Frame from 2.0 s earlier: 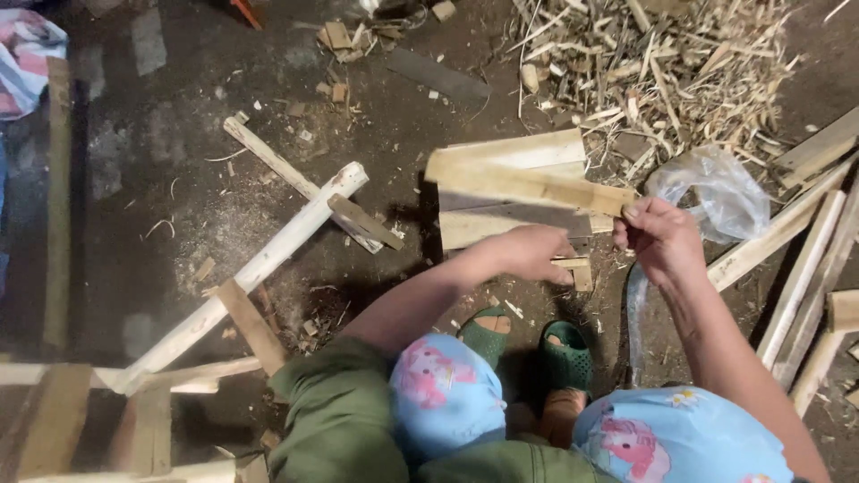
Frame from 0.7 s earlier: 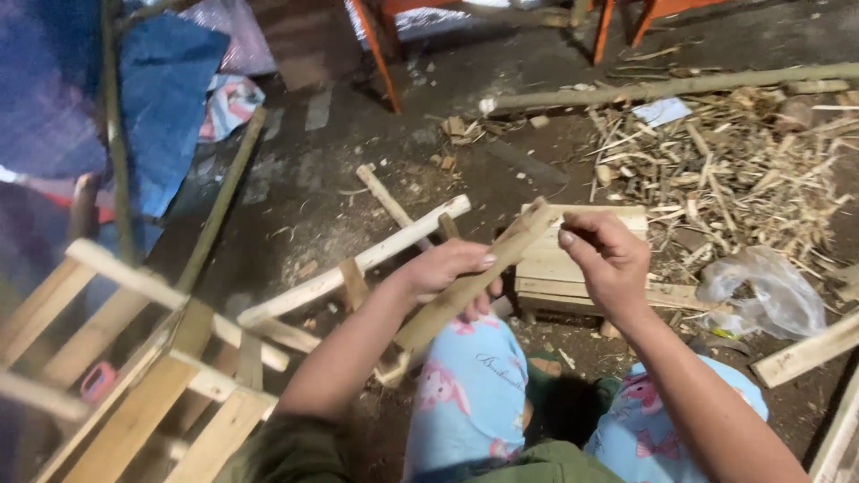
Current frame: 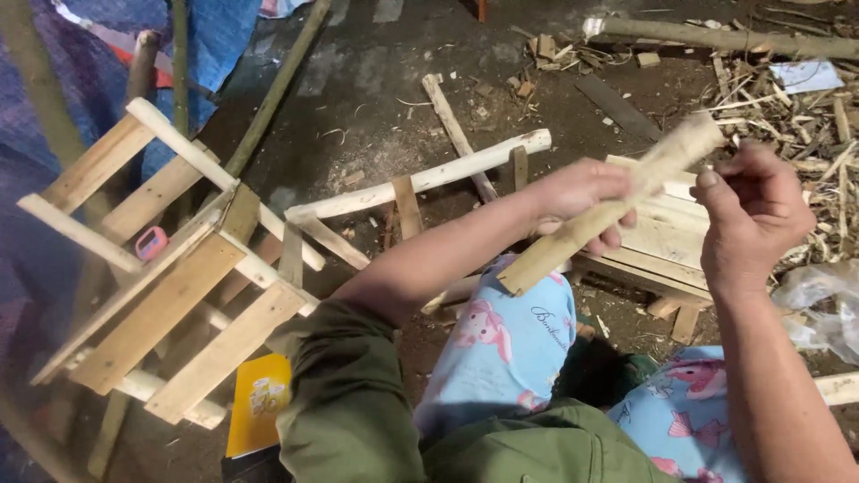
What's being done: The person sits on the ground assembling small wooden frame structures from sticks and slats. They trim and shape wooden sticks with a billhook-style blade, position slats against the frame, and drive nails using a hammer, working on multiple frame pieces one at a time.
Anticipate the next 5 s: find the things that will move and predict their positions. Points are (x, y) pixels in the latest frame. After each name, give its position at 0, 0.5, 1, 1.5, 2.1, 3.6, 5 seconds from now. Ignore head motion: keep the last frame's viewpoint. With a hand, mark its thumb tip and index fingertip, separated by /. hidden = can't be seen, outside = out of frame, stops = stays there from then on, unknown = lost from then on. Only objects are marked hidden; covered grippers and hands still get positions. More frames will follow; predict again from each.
long narrow wooden slat: (611, 204) (596, 165) (634, 141) (690, 149) (593, 177) (507, 183) (508, 197)
left hand: (627, 189)/(648, 192) (607, 124)/(619, 121) (647, 81)/(681, 75) (665, 86)/(696, 81) (446, 113)/(456, 110) (491, 132)/(485, 131) (491, 144)/(490, 142)
right hand: (709, 174)/(734, 156) (580, 279)/(581, 267) (653, 246)/(632, 211) (667, 266)/(678, 203) (580, 258)/(603, 215) (518, 249)/(525, 216) (529, 234)/(545, 234)

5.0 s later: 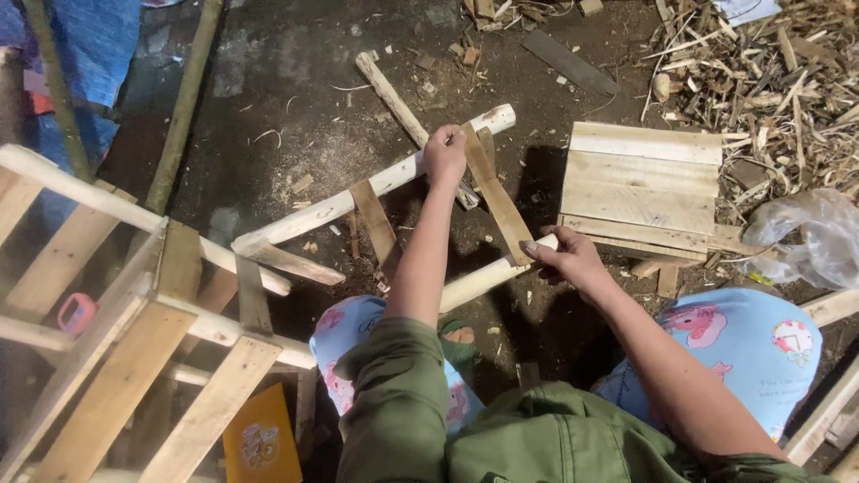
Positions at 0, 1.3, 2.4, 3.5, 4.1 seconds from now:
long narrow wooden slat: (497, 196) (491, 187) (496, 183) (480, 193) (465, 185)
left hand: (466, 136)/(464, 132) (501, 179)/(482, 185) (523, 222)/(509, 224) (502, 231)/(496, 237) (481, 224)/(476, 226)
right hand: (530, 241)/(543, 233) (533, 237)/(533, 231) (701, 269)/(703, 282) (633, 306)/(646, 294) (710, 271)/(701, 285)

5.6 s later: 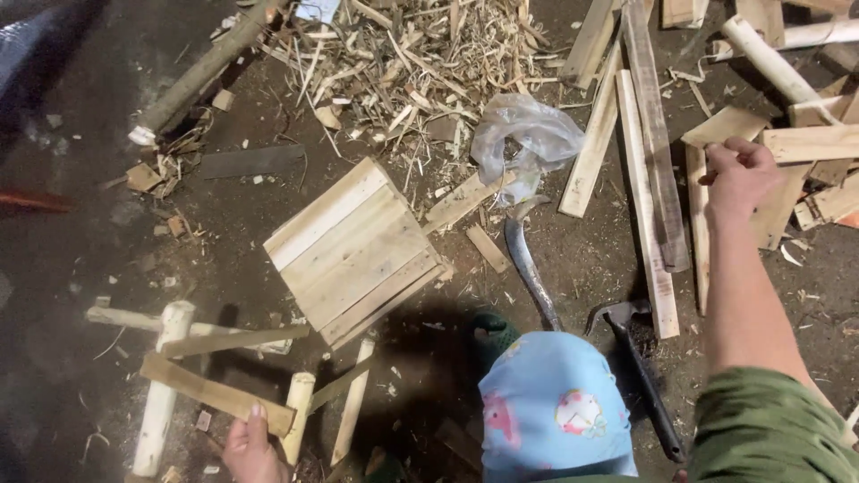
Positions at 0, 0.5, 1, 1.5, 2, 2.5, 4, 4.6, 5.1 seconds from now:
long narrow wooden slat: (217, 393) (236, 372) (239, 371) (234, 370) (230, 376) (223, 382) (215, 381) (217, 384) (222, 386)
short wide reddish-brown board: (725, 130) (601, 223) (368, 445) (336, 411) (338, 391) (335, 403) (330, 414) (325, 425) (332, 417)
left hand: (256, 413)/(263, 407) (275, 387)/(284, 389) (285, 381)/(292, 380) (280, 381)/(291, 382) (272, 385)/(286, 391) (267, 392)/(283, 395) (259, 395)/(275, 389) (265, 398)/(277, 391) (271, 398)/(278, 396)
right hand: (717, 147)/(726, 145) (661, 156)/(674, 159) (361, 411)/(378, 402) (356, 413)/(364, 403) (353, 398)/(362, 391) (343, 393)/(354, 389) (325, 421)/(344, 396) (324, 437)/(339, 415) (331, 424)/(347, 405)

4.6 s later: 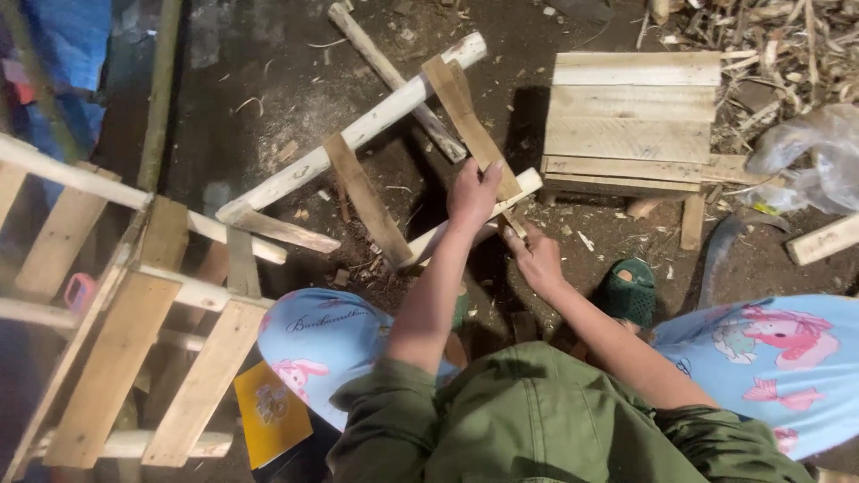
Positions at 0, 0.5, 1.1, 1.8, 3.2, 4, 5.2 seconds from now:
long narrow wooden slat: (471, 127) (468, 134) (468, 136) (474, 138) (475, 138) (471, 135) (449, 144)
short wide reddish-brown board: (514, 225) (509, 229) (511, 234) (513, 231) (516, 230) (512, 233) (480, 231)
left hand: (502, 164)/(491, 175) (498, 171)/(484, 180) (502, 172)/(489, 183) (501, 175)/(491, 183) (500, 174)/(491, 185) (503, 171)/(501, 199) (472, 176)/(470, 194)
right hand: (503, 234)/(510, 233) (504, 233)/(512, 235) (503, 240)/(512, 231) (501, 236)/(513, 248) (503, 239)/(515, 241) (501, 252)/(510, 246) (477, 244)/(486, 245)

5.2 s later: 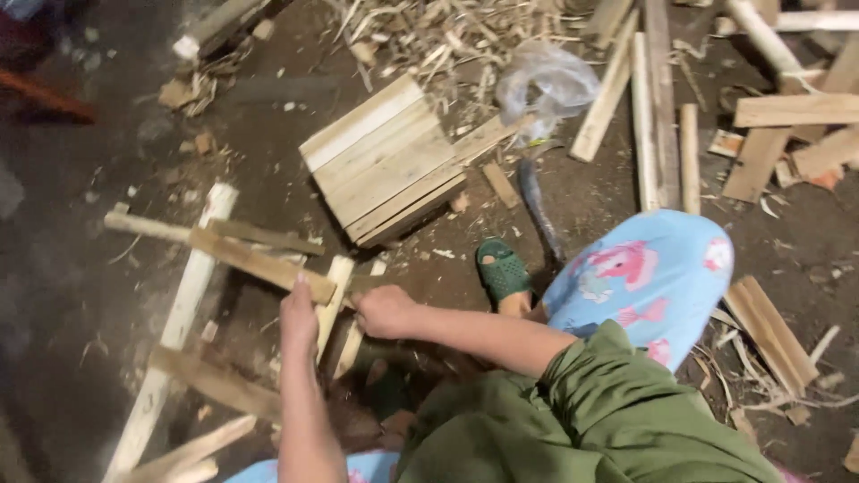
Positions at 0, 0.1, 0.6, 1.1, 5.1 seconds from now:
short wide reddish-brown board: (352, 306) (350, 305) (349, 305) (415, 331) (497, 205)
medium tan wooden board: (828, 152) (828, 152) (828, 152) (828, 152) (844, 98)
right hand: (356, 319)/(367, 312) (353, 322)/(365, 313) (361, 321)/(366, 313) (408, 295)/(392, 286) (810, 163)/(809, 161)

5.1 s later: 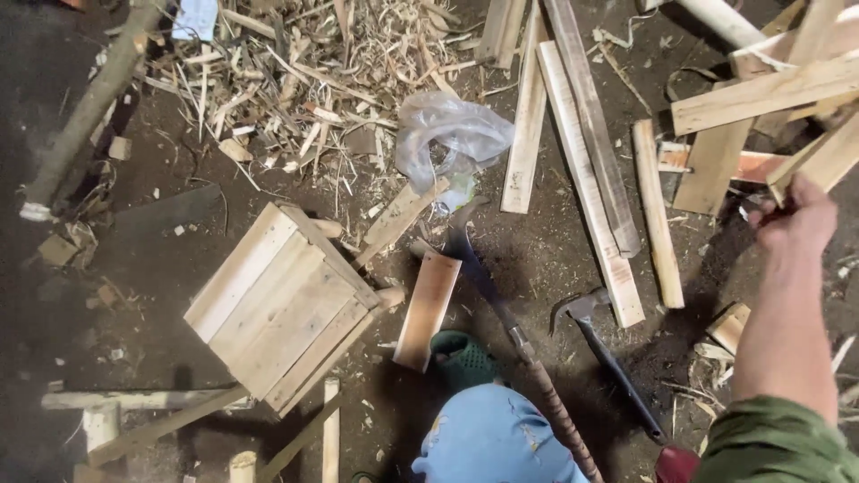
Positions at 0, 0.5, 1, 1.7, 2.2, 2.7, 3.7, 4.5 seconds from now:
long narrow wooden slat: hidden hidden (176, 466) (206, 409) (180, 433) (174, 443) (162, 444) (157, 444)
medium tan wooden board: (829, 154) (737, 203) (671, 226) outside outside outside outside outside
right hand: (799, 179)/(797, 175) (701, 251)/(707, 254) (694, 278)/(693, 261) (392, 356)/(366, 330) (321, 404)/(303, 395) (323, 416)/(326, 388) (332, 404)/(333, 392) (324, 400)/(325, 386)

